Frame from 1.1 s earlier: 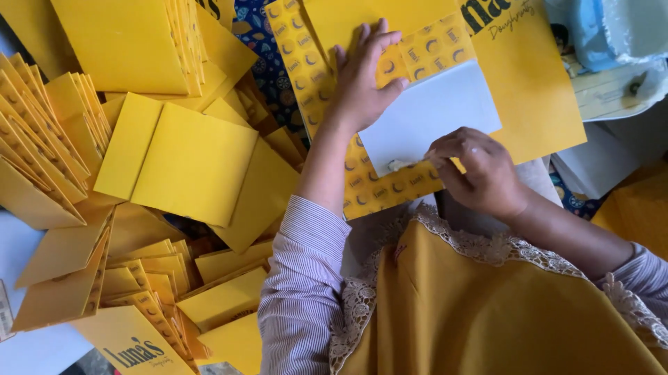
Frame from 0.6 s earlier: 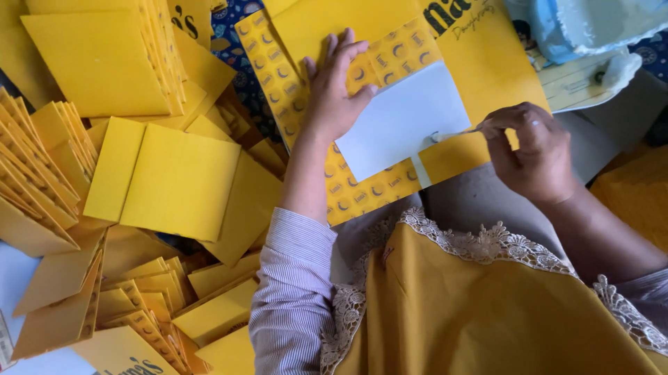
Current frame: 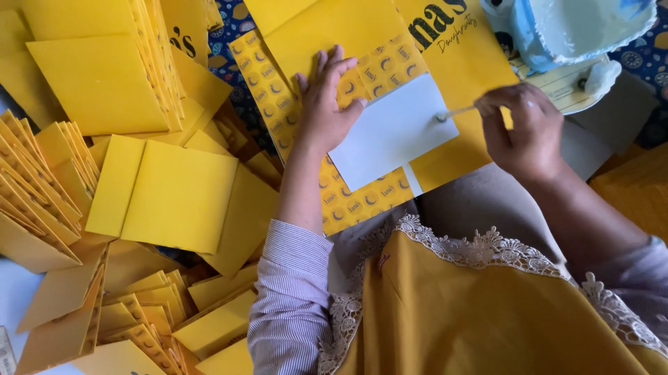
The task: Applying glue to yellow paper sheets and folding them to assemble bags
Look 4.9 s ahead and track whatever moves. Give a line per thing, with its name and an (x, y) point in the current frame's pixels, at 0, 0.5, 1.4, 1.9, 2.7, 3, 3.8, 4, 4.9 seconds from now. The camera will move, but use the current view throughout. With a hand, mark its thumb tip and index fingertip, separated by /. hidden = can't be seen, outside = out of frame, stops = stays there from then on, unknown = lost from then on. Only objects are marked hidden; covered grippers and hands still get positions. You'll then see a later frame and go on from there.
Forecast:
small glue applicator stick: (460, 110) (444, 83) (410, 172) (385, 177) (442, 91) (481, 144) (602, 43) (603, 39) (595, 58)
right hand: (488, 101)/(491, 101) (469, 77)/(469, 83) (430, 177)/(434, 180) (409, 181)/(408, 182) (472, 98)/(468, 95) (515, 148)/(515, 154) (596, 75)/(603, 76) (591, 74)/(597, 70) (582, 83)/(584, 71)

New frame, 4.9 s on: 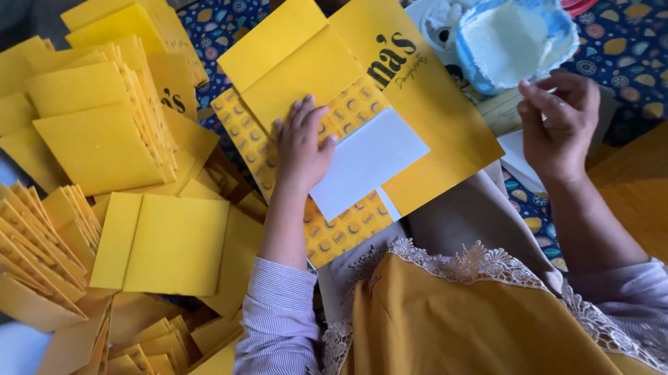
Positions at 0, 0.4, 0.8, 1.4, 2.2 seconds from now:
yellow paper bag with white flap: (325, 107) (326, 119) (329, 118) (305, 106) (296, 98)
left hand: (330, 137)/(325, 110) (338, 139)/(327, 110) (327, 128)/(330, 109) (255, 76)/(281, 70) (304, 94)/(285, 64)
right hand: (526, 96)/(522, 87) (553, 89)/(545, 81) (521, 150)/(534, 154) (348, 218)/(330, 169) (315, 139)/(302, 108)

